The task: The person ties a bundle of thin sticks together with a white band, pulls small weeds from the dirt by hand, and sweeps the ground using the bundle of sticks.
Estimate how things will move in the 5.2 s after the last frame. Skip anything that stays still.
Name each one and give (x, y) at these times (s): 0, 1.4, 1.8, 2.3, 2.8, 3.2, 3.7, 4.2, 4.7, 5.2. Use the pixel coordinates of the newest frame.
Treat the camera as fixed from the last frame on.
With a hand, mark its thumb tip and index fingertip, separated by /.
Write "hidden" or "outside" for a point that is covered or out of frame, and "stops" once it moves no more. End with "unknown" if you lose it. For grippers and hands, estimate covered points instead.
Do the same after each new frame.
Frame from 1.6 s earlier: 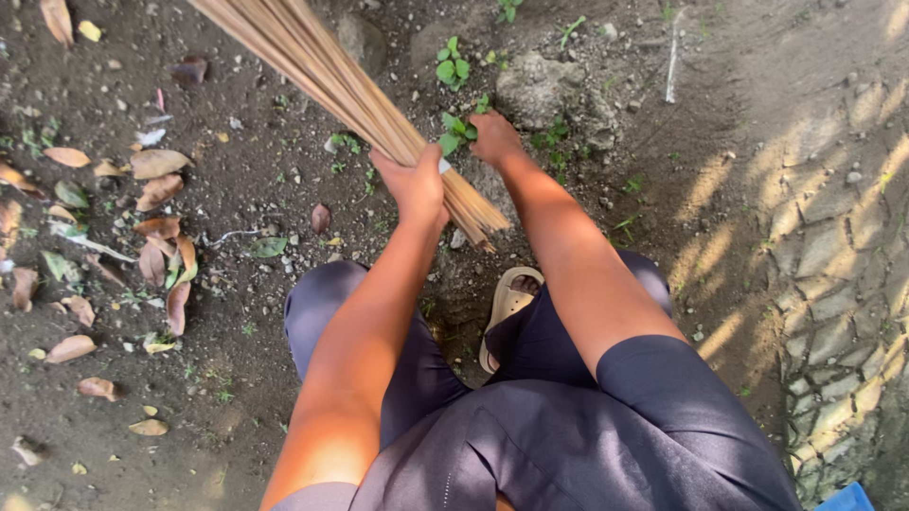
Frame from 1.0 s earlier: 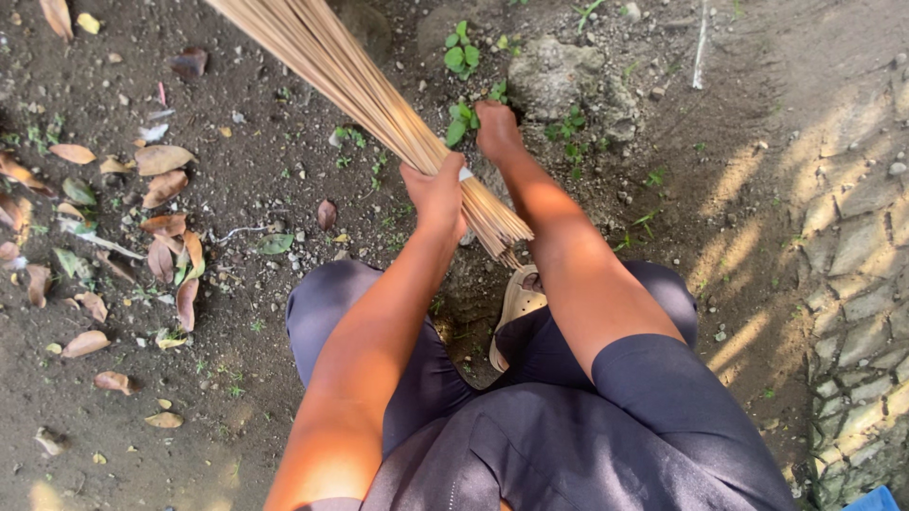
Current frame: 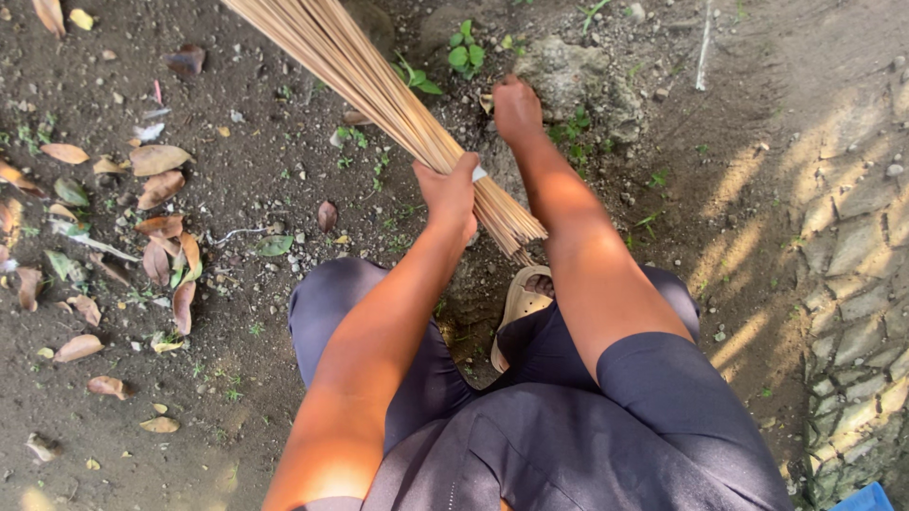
bundle of thin sticks with white band: (372, 88) (362, 48) (363, 59) (370, 76) (367, 69) (371, 77) (369, 71) (381, 45) (390, 44) (383, 42)
thin green weed sprig: (592, 14) (592, 14) (592, 14) (592, 14) (592, 14) (592, 14) (592, 14) (595, 11) (580, 31) hidden
left hand: (473, 157)/(440, 150) (488, 139)/(453, 131) (486, 141)/(449, 133) (481, 144)/(447, 139) (479, 147)/(447, 142) (477, 150)/(446, 142) (484, 144)/(452, 137) (527, 142)/(487, 128) (532, 142)/(499, 129) (525, 149)/(491, 136)
right hand: (506, 100)/(502, 98) (523, 29)/outside (481, 25)/outside (476, 63)/(464, 58) (458, 56)/(441, 29) (469, 66)/(465, 43) (455, 73)/(453, 66) (574, 40)/(574, 18) (575, 24)/(577, 12) (541, 44)/(539, 38)

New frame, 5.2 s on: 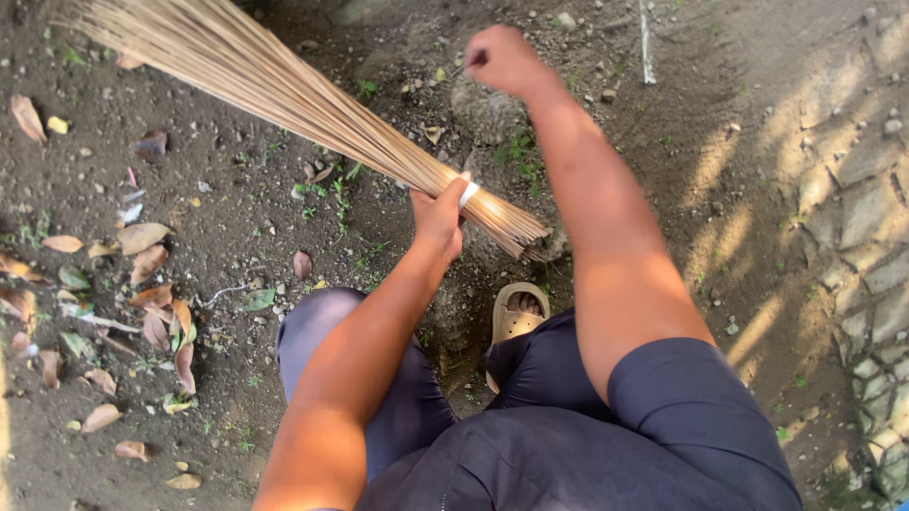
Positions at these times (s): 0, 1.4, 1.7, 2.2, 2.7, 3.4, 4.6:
bundle of thin sticks with white band: (305, 102) (336, 114) (333, 118) (328, 119) (329, 117) (333, 115) (404, 147)
dark green bushy weed: (517, 150) (517, 150) (512, 149) (527, 118) (517, 169) (542, 152) (534, 154)
left hand: (465, 177)/(434, 168) (479, 194)/(455, 186) (475, 199)/(451, 188) (472, 201)/(450, 191) (474, 196)/(450, 185) (474, 196)/(451, 186) (528, 239)/(525, 239)
right hand: (471, 70)/(469, 64) (563, 88)/(556, 84) (515, 158)/(513, 136) (527, 119)/(521, 116) (518, 182)/(522, 162) (545, 150)/(547, 147) (605, 244)/(613, 224)

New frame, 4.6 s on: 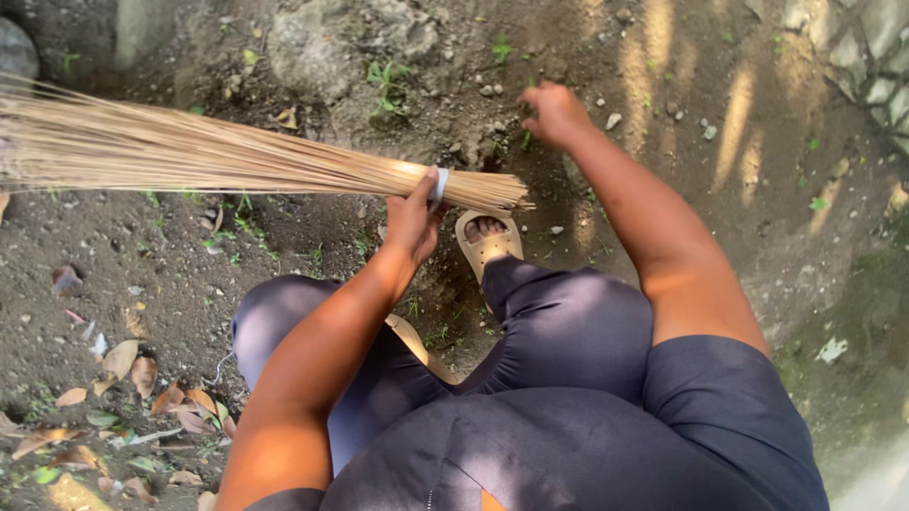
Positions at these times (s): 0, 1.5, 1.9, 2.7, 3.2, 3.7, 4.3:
bundle of thin sticks with white band: (249, 159) (287, 153) (287, 152) (286, 147) (284, 143) (292, 149) (300, 166)
grass-like weed: (527, 135) (531, 89) (530, 92) hidden hidden hidden hidden
left hand: (430, 173)/(430, 174) (458, 174)/(445, 179) (459, 174)/(446, 179) (461, 169)/(455, 173) (452, 160)/(451, 160) (448, 139)/(456, 136) (454, 166)/(449, 160)
right hand: (526, 127)/(522, 102) (544, 89)/(546, 88) (534, 91)/(537, 88) (512, 57)/(519, 47) (496, 55)/(496, 53) (504, 171)/(501, 160) (493, 196)/(496, 161)

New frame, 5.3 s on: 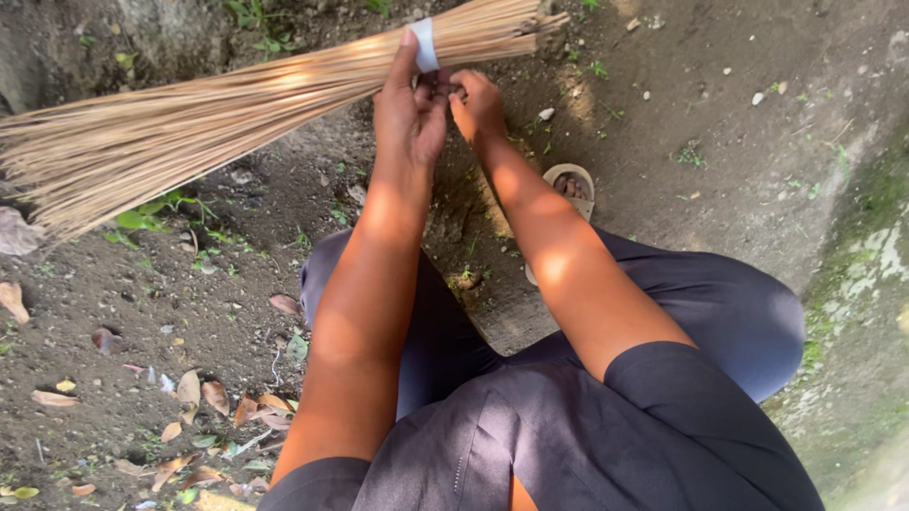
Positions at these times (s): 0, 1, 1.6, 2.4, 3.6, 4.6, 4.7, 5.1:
bundle of thin sticks with white band: (249, 114) (252, 113) (317, 94) (349, 86) (342, 92) (350, 92) stops
left hand: (402, 43)/(413, 38) (412, 51)/(415, 49) (484, 58)/(485, 58) (503, 62)/(507, 68) (504, 71)/(504, 74) stops
right hand: (453, 98)/(454, 84) (448, 56)/(429, 58) (521, 71)/(528, 56) (504, 133)/(507, 134) (500, 109)/(500, 108) (545, 118)/(549, 118) (561, 123)/(567, 125) (546, 145)/(546, 145)

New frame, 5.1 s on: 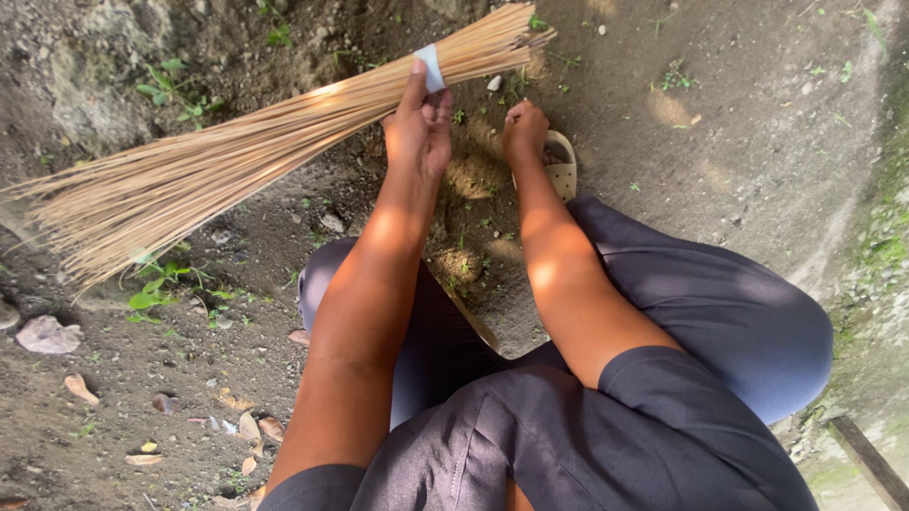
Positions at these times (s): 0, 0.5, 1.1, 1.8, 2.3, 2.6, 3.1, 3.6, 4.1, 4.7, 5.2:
bundle of thin sticks with white band: (270, 136) (268, 138) (271, 136) (269, 141) (270, 140) (268, 141) (256, 139) (269, 140) (306, 129) (314, 124) (310, 114)
left hand: (416, 70)/(420, 73) (415, 70)/(419, 78) (414, 68)/(417, 73) (415, 71)/(411, 76) (415, 70)/(421, 74) (411, 69)/(420, 73) (404, 67)/(404, 63) (421, 88)/(411, 84) (463, 84)/(451, 82) (465, 79)/(450, 78) (453, 63)/(441, 62)
right hand: (510, 117)/(511, 117) (510, 113)/(512, 112) (504, 96)/(506, 97) (485, 108)/(488, 106) (431, 172)/(427, 156) (418, 149)/(424, 142) (575, 85)/(543, 84) (556, 67)/(560, 46) (565, 72)/(567, 57) (561, 102)/(562, 89) (549, 57)/(549, 30)

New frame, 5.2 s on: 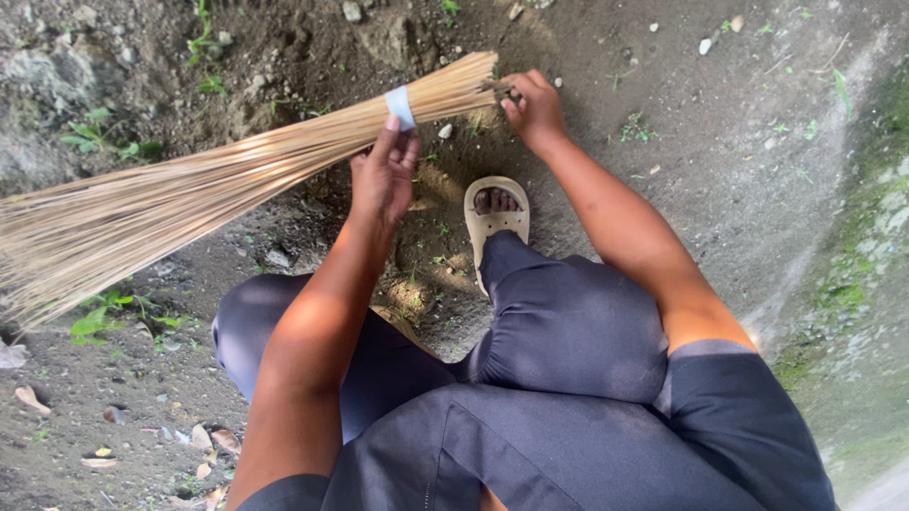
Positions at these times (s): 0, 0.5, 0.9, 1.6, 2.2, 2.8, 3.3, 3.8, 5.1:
bundle of thin sticks with white band: (239, 173) (213, 177) (212, 178) (210, 179) (201, 181) (209, 189) (214, 185) (212, 189) (209, 191)
left hand: (391, 125)/(384, 117) (364, 119)/(363, 111) (355, 117)/(355, 110) (353, 118)/(346, 109) (353, 120)/(345, 111) (372, 140)/(369, 134) (384, 145)/(382, 140) stops
right hand: (505, 106)/(505, 81) (496, 72)/(488, 60) (475, 88)/(479, 72) (456, 109)/(453, 100) (460, 57)/(465, 53) outside (451, 15)/(454, 11) outside outside

